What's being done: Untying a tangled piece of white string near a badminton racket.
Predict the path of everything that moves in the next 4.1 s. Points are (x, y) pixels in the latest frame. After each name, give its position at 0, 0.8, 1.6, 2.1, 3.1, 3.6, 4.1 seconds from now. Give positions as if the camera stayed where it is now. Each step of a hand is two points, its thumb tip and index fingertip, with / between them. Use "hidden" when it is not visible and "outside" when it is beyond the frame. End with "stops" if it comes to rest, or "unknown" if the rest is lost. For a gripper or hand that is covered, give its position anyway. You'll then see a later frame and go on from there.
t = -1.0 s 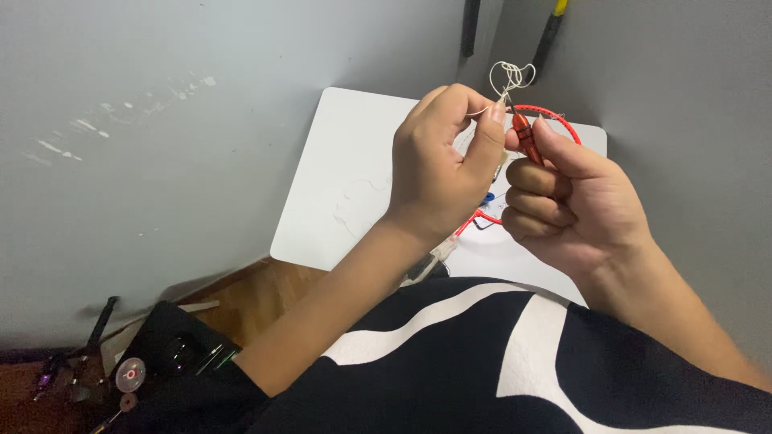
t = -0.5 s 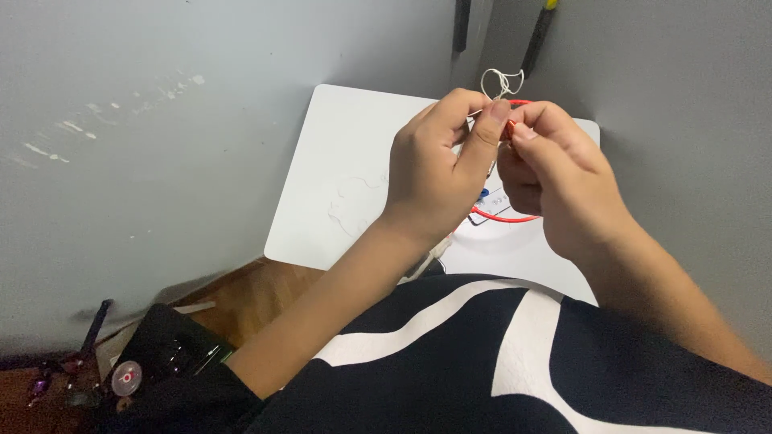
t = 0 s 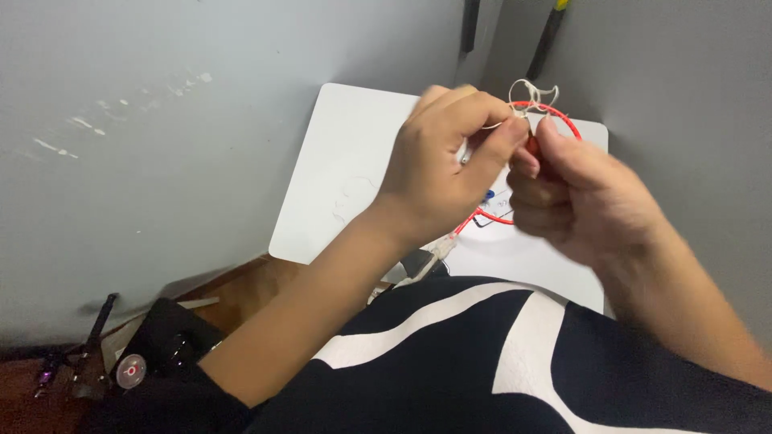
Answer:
tangled white string: (528, 102) (515, 114) (530, 117) (519, 100) (499, 77) (500, 80) (506, 79)
small red-handled screwdriver: (533, 147) (524, 170) (533, 177) (535, 170) (531, 117) stops
left hand: (520, 128)/(507, 141) (496, 140)/(492, 132) (521, 140)/(507, 145) (504, 123)/(504, 133) (481, 94)/(504, 109) (486, 97)/(507, 107) (488, 96)/(508, 108)
right hand: (558, 112)/(545, 170) (526, 134)/(509, 158) (539, 124)/(542, 175) (542, 122)/(528, 166) (537, 132)/(523, 97) (531, 132)/(516, 99) (539, 138)/(521, 102)

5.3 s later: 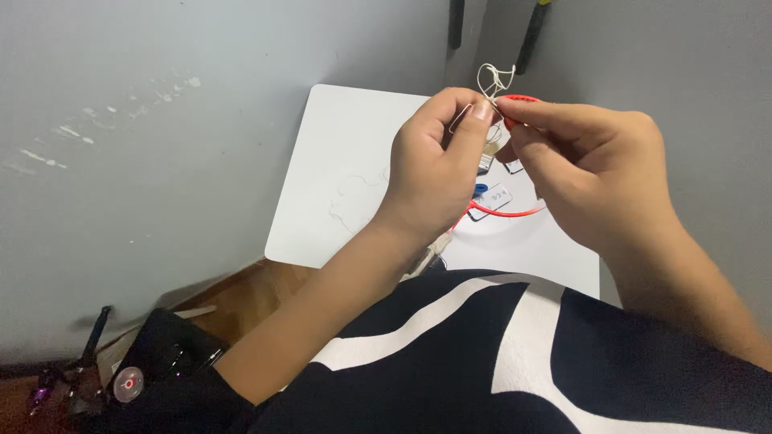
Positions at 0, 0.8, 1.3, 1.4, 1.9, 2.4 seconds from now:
tangled white string: (492, 89) (510, 102) (512, 111) (515, 113) (527, 105) (533, 92)
small red-handled screwdriver: (510, 124) (535, 132) (535, 136) (537, 139) (541, 138) (538, 152)
left hand: (482, 104)/(498, 115) (492, 117)/(513, 140) (489, 121)/(509, 144) (491, 122)/(509, 148) (502, 115)/(512, 145) (510, 104)/(524, 126)
right hand: (519, 134)/(504, 105) (550, 133)/(528, 116) (556, 143)/(535, 119) (558, 145)/(536, 124) (547, 141)/(529, 124) (553, 120)/(528, 130)

